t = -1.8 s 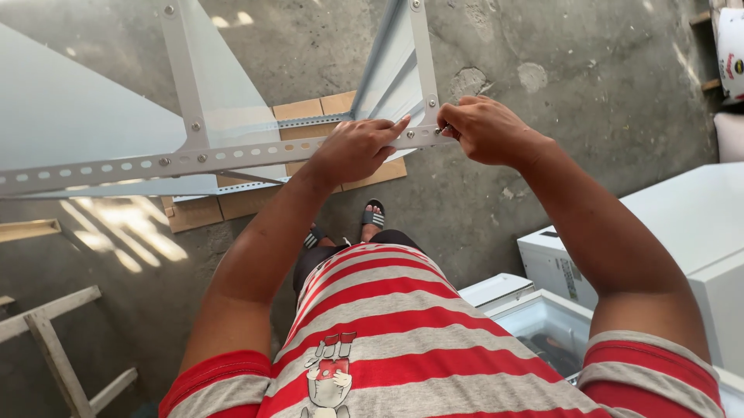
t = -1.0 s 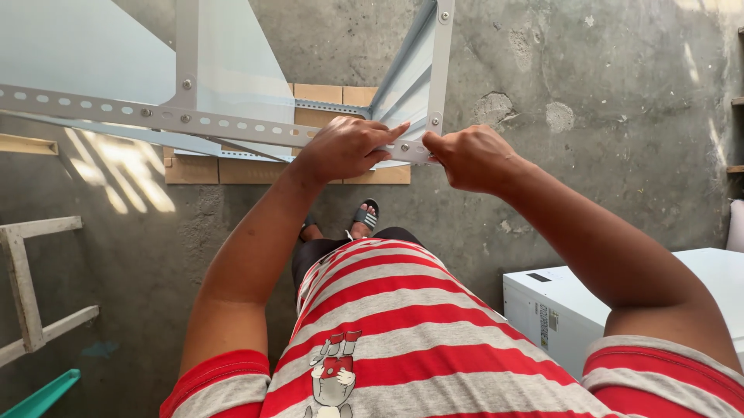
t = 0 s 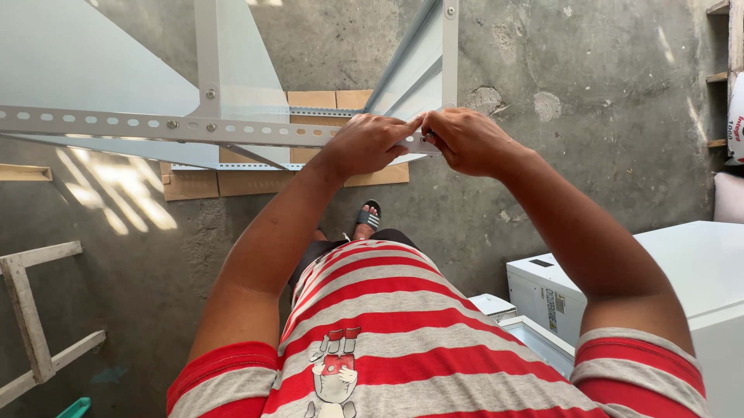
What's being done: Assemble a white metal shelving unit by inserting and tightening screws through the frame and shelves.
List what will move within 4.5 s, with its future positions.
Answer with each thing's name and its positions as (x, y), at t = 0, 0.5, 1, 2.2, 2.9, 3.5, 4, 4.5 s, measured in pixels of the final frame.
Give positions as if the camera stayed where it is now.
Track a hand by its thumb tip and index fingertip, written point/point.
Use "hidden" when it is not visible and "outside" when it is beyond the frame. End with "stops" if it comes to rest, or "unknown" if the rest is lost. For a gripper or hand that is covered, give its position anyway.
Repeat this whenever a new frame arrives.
small silver socket wrench: (427, 135) (425, 137) (417, 139) (483, 150) (438, 171) (438, 164) (438, 172) (441, 175)
left hand: (406, 151)/(426, 115) (408, 152)/(421, 124) (405, 148)/(426, 108) (401, 157)/(431, 122) (403, 163)/(448, 131) stops
right hand: (431, 137)/(432, 134) (432, 136)/(425, 132) (441, 141)/(432, 137) (471, 141)/(469, 141) (435, 167)/(440, 163) (435, 163)/(442, 162) (438, 159)/(434, 164) (440, 168)/(434, 172)

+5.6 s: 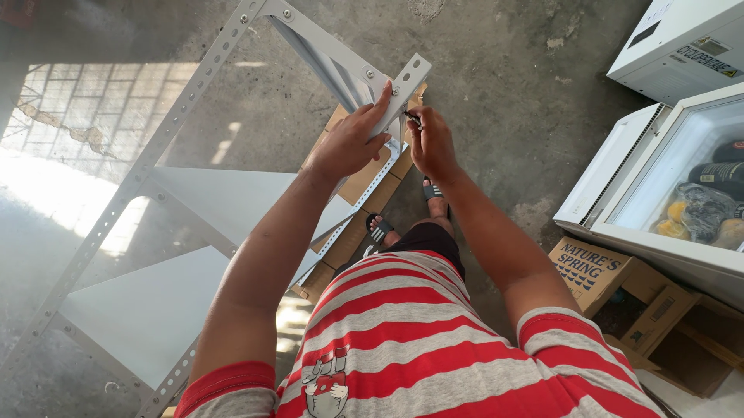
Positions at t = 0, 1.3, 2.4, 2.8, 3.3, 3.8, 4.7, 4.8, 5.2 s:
small silver socket wrench: (413, 118) (448, 115) (230, 244) (233, 242) (236, 240) (232, 239) (247, 260) (251, 259) (226, 264)
left hand: (388, 140)/(389, 80) (389, 136)/(385, 80) (261, 303)/(225, 268) (258, 301)/(228, 265) (257, 302)/(230, 269) (255, 302)/(226, 269) (218, 239)/(157, 220) (221, 238)/(163, 217) (217, 235)/(173, 209)
right hand: (412, 117)/(413, 112) (436, 112)/(434, 112) (227, 245)/(228, 237) (236, 237)/(235, 237) (236, 241)/(236, 233) (229, 241)/(232, 237) (220, 248)/(226, 247) (223, 243)/(229, 242) (221, 258)/(221, 256)

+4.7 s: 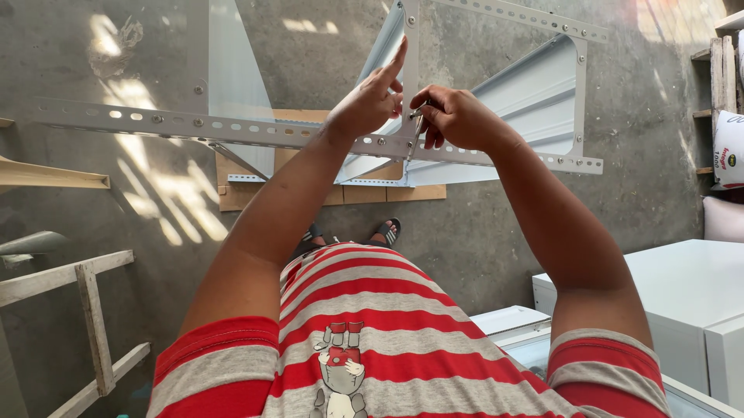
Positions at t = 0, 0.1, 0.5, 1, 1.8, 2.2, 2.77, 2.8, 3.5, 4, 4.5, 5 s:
small silver socket wrench: (415, 135) (410, 137) (405, 119) (399, 114) (407, 84) (425, 94) (408, 109) (410, 106) (416, 110) (416, 141) (411, 150) (420, 136)
left hand: (400, 97)/(405, 35) (401, 99)/(404, 38) (403, 94)/(407, 42) (403, 75)/(402, 39) (398, 94)/(405, 62) (402, 96)/(406, 59) (403, 95)/(405, 54) (403, 95)/(405, 54) (403, 109)/(406, 45) (401, 113)/(410, 43) stops
right hand: (423, 107)/(412, 110) (422, 107)/(412, 109) (414, 112)/(409, 111) (422, 117)/(416, 116) (411, 113)/(413, 96) (421, 127)/(421, 111) (403, 119)/(427, 117) (403, 117)/(427, 118) (422, 122)/(414, 99) (416, 115)/(410, 122) (431, 133)/(408, 118) (430, 123)/(436, 121)

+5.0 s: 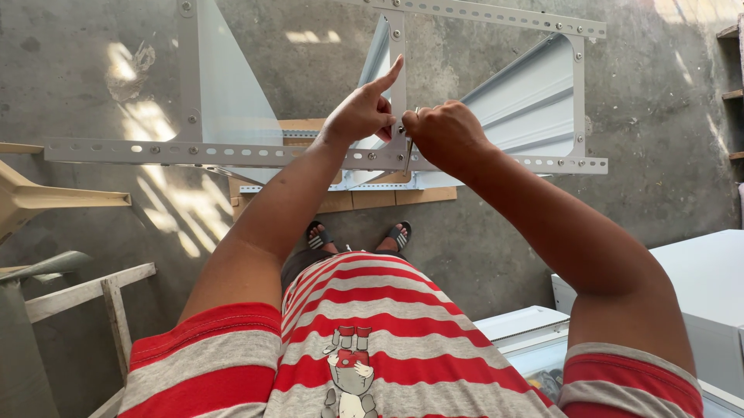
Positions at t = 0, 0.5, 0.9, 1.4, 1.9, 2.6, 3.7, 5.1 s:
small silver socket wrench: (410, 145) (394, 153) (382, 133) (384, 115) (399, 111) (405, 77) hidden (402, 150)
left hand: (392, 122)/(399, 54) (391, 122)/(400, 53) (389, 122)/(402, 54) (370, 93)/(380, 46) (386, 95)/(401, 45) (397, 89)/(417, 26) (381, 120)/(398, 66) (393, 107)/(393, 61)
right hand: (421, 131)/(426, 130) (413, 131)/(418, 128) (414, 137)/(418, 136) (397, 127)/(416, 142) (414, 123)/(407, 110) (415, 134)/(404, 128) (403, 123)/(406, 124) (416, 118)/(393, 120)

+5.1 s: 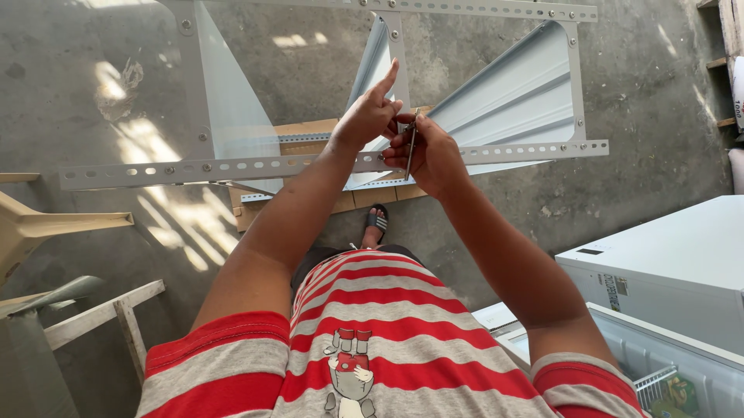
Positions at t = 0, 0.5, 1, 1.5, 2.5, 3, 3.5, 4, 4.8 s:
small silver socket wrench: (412, 146) (416, 145) (399, 143) (388, 148) (397, 124) (287, 199) (154, 323) outside outside
left hand: (398, 104)/(394, 59) (399, 102)/(395, 56) (398, 99)/(395, 57) (398, 95)/(395, 57) (380, 102)/(377, 67) (182, 192)/(151, 155) (93, 381)/(66, 374) outside outside
right hand: (424, 114)/(400, 117) (421, 135)/(413, 116) (429, 125)/(434, 124) (419, 128)/(424, 126) (407, 128)/(433, 130) (253, 208)/(255, 204) (125, 332)/(137, 332) outside outside

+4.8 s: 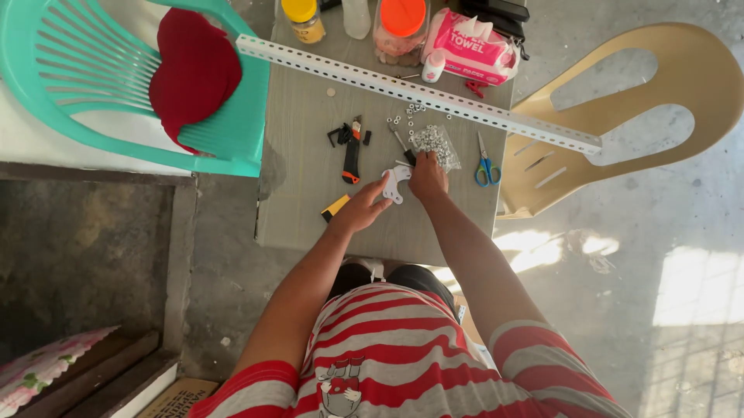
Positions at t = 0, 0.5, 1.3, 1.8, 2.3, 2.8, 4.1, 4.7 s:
small silver socket wrench: (450, 269) (469, 258) outside outside outside outside outside outside
black-handled nut driver: (406, 150) (475, 227) outside outside outside outside outside outside
left hand: (391, 201)/(386, 171) (481, 235)/(506, 204) outside outside outside outside outside outside
right hand: (412, 170)/(419, 160) (458, 246)/(477, 230) outside outside outside outside outside outside

